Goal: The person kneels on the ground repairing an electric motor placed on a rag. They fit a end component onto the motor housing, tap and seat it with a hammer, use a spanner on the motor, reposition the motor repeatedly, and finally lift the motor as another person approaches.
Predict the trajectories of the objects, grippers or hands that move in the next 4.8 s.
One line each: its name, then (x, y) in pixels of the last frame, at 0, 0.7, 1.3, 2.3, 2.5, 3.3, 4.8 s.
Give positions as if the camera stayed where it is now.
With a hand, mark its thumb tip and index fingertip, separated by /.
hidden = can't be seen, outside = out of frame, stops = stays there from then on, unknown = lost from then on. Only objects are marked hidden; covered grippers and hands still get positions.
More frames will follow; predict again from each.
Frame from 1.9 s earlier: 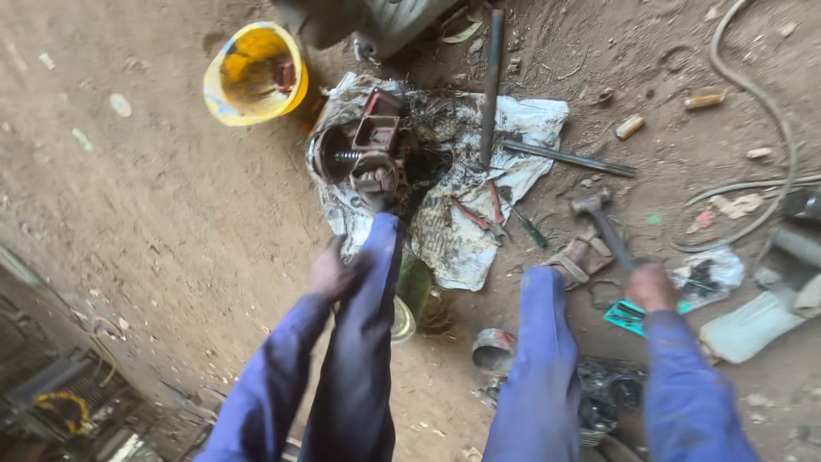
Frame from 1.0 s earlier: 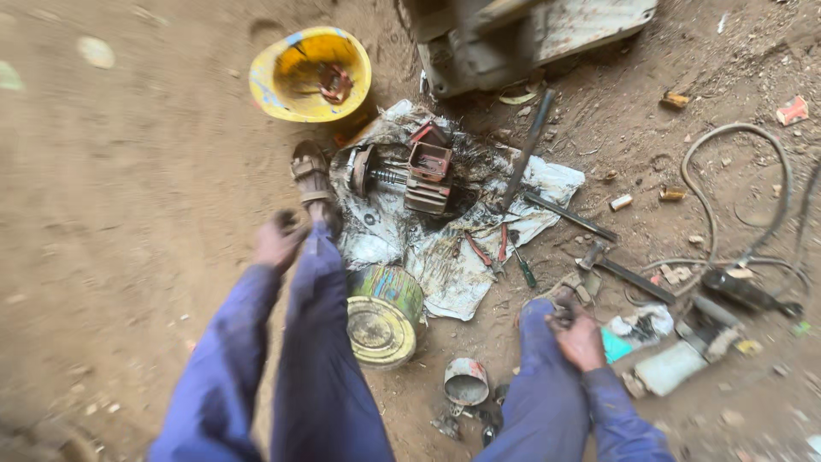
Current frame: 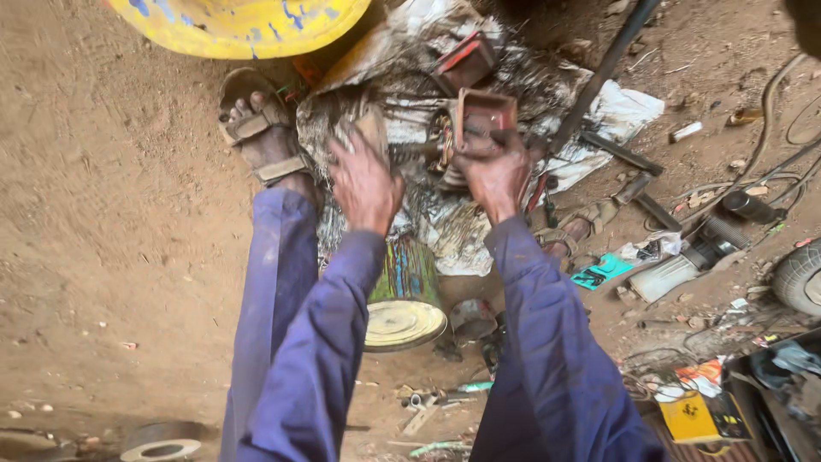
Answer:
finned red electric motor: (480, 139) (509, 163) (564, 157) (518, 211) (503, 219) (485, 242) (470, 193)
round metal motor end cover: (369, 144) (432, 225) (520, 206) (491, 275) (483, 278) (473, 340) (438, 287)
left hand: (398, 178)/(341, 120) (444, 215)/(419, 212) (515, 179)/(487, 162) (463, 246)/(441, 224) (448, 255)/(426, 234) (453, 336)/(431, 315) (409, 291)/(401, 252)
right hand: (457, 153)/(492, 130) (485, 214)/(505, 191) (547, 189)/(535, 155) (511, 252)/(512, 234) (501, 260)/(507, 238) (488, 337)/(478, 324) (436, 308)/(461, 276)

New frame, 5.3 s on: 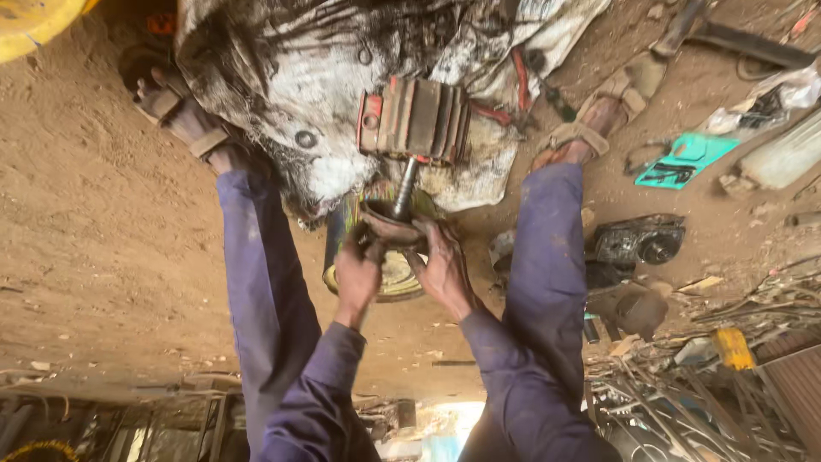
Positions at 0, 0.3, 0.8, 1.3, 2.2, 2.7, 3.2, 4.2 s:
finned red electric motor: (416, 122) (416, 120) (416, 119) (413, 111) (423, 77) (427, 74) (432, 68) (422, 71)
round metal motor end cover: (394, 227) (389, 222) (389, 220) (380, 214) (366, 157) (361, 134) (368, 131) (371, 130)
left hand: (381, 245)/(370, 226) (384, 217)/(361, 200) (375, 212)/(348, 193) (372, 205)/(348, 198) (364, 177)/(332, 137) (371, 133)/(335, 105) (369, 132)/(344, 110) (380, 129)/(333, 104)
right hand: (409, 252)/(418, 219) (409, 254)/(413, 217) (416, 248)/(422, 220) (464, 94)/(490, 91) (408, 109)/(470, 61) (481, 62)/(471, 74) (462, 27)/(470, 2) (467, 26)/(462, 20)

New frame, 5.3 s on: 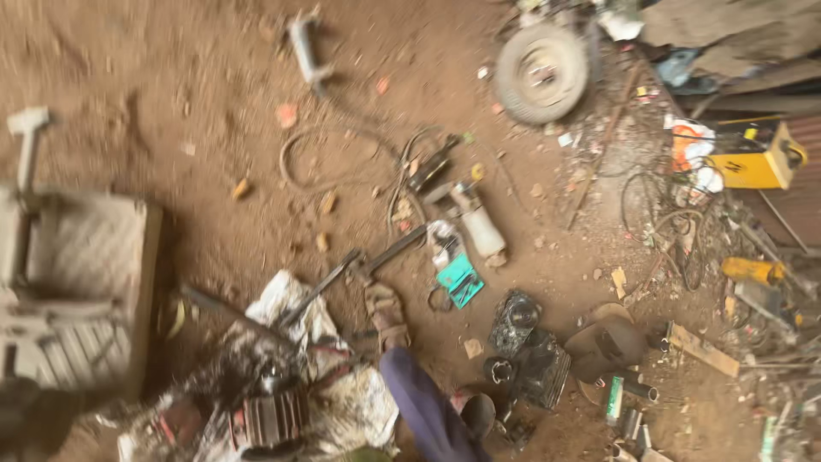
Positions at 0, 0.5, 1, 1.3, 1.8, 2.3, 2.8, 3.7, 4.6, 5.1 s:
metal hammer with dark handle: (390, 252) (390, 252) (390, 252) (390, 252) (390, 252) (390, 252) (390, 252) (387, 253) (316, 322) (326, 317)
round metal motor end cover: (272, 453) (272, 453) (272, 453) (272, 453) (272, 453) (271, 452) (262, 428) (266, 451) (276, 438) (273, 438)

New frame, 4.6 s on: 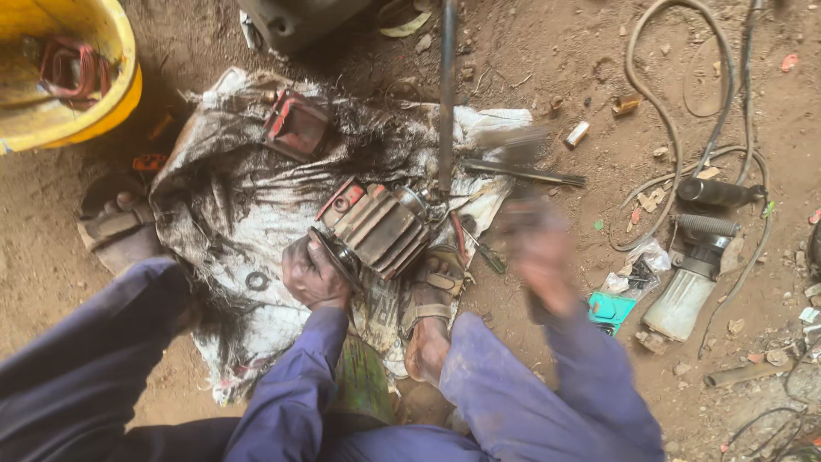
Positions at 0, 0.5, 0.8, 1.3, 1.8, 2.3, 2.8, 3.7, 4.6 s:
metal hammer with dark handle: (529, 205) (496, 211) (760, 279) (633, 221) (477, 221) (513, 225) stops
round metal motor end cover: (333, 261) (334, 259) (331, 262) (331, 256) (326, 257) (307, 257) (295, 258) (323, 233) (324, 231)
left hand: (310, 236)/(309, 233) (310, 236)/(310, 230) (307, 234)/(306, 229) (310, 234)/(308, 231) (303, 237)/(308, 231) (283, 230)/(279, 232) (266, 233)/(281, 236) (318, 213)/(312, 192) (336, 207)/(312, 195)
right hand: (524, 218)/(515, 205) (487, 212)/(481, 216) (737, 277)/(710, 245) (609, 244)/(588, 242) (467, 226)/(465, 239) (418, 239)/(416, 238) (370, 273)/(397, 235) (408, 246)/(420, 229) (441, 217)/(439, 203)

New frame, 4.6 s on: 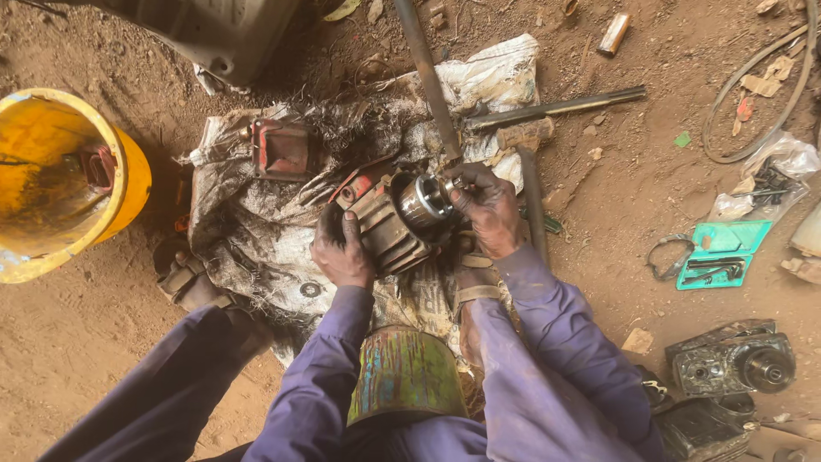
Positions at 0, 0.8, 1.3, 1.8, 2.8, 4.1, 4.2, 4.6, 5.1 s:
left hand: (350, 211)/(330, 203) (354, 211)/(341, 200) (357, 213)/(343, 202) stops
right hand: (452, 192)/(449, 176) (465, 188)/(466, 170) (469, 190)/(471, 177) (478, 189)/(501, 151) (464, 188)/(501, 143) (461, 194)/(525, 142) (463, 195)/(524, 147) (466, 199)/(505, 156) (491, 194)/(497, 173)

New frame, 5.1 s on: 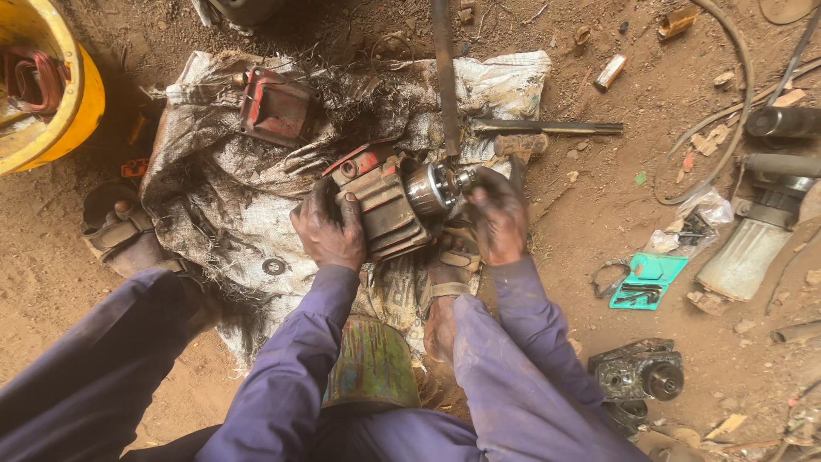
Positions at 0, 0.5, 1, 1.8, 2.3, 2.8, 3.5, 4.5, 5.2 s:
metal hammer with dark handle: (517, 175) (528, 195) (549, 232) (820, 349) (619, 217) (552, 196) (516, 242) (507, 231) (502, 236)
finned red electric motor: (386, 207) (390, 195) (406, 182) (405, 178) (402, 176) (411, 164) (401, 173) (386, 179) (378, 186)
round metal motor end cover: (327, 214) (335, 206) (350, 197) (348, 199) (340, 196) (353, 186) (342, 185) (338, 204) (330, 219)
left hand: (347, 194)/(331, 180) (352, 184)/(333, 172) (362, 169)/(347, 157) (352, 161)/(305, 150) (347, 160)/(301, 148) (358, 156)/(313, 146) (359, 152)/(311, 131) (317, 205)/(312, 179) (341, 248)/(307, 188)
right hand: (478, 194)/(485, 176) (513, 205)/(534, 192) (536, 247)/(553, 231) (648, 297)/(666, 275) (582, 228)/(586, 233) (522, 201)/(534, 200) (500, 252)/(501, 263) (486, 233)/(488, 230) (477, 231)/(476, 229)

